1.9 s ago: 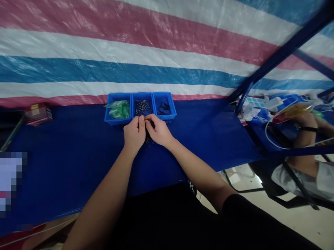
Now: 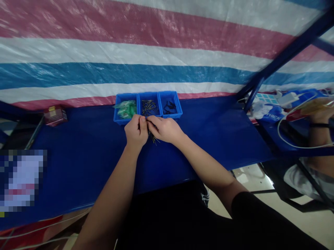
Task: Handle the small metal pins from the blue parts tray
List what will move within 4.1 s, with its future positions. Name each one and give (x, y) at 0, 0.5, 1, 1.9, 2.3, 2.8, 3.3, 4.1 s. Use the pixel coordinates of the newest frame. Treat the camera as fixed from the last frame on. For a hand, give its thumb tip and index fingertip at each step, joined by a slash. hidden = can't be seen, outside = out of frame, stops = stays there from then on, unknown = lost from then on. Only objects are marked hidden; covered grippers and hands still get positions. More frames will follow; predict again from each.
small metal pin with blue sleeve: (146, 119) (150, 117) (151, 117) (149, 118) (151, 121) (152, 116) (154, 116) (151, 122)
left hand: (144, 119)/(145, 122) (149, 118)/(148, 129) (150, 119)/(150, 126) (147, 121)/(146, 129) (148, 121)/(147, 130) (146, 120)/(148, 124) (147, 119)/(148, 125) (149, 120)/(148, 127)
right hand: (149, 124)/(148, 121) (153, 123)/(150, 121) (155, 121)/(150, 119) (152, 123)/(148, 120) (153, 124)/(150, 123) (159, 116)/(155, 113) (162, 112)/(161, 112) (154, 130)/(151, 130)

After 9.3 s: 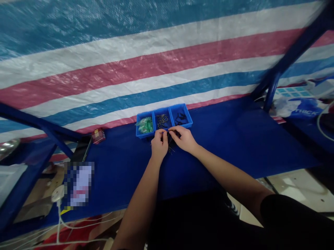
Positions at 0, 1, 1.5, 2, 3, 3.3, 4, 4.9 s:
left hand: (166, 132)/(165, 131) (168, 133)/(168, 132) (167, 133)/(168, 134) (167, 133)/(168, 135) (167, 133)/(168, 136) (167, 133)/(168, 136) (167, 134)/(168, 136) (171, 137)/(170, 132)

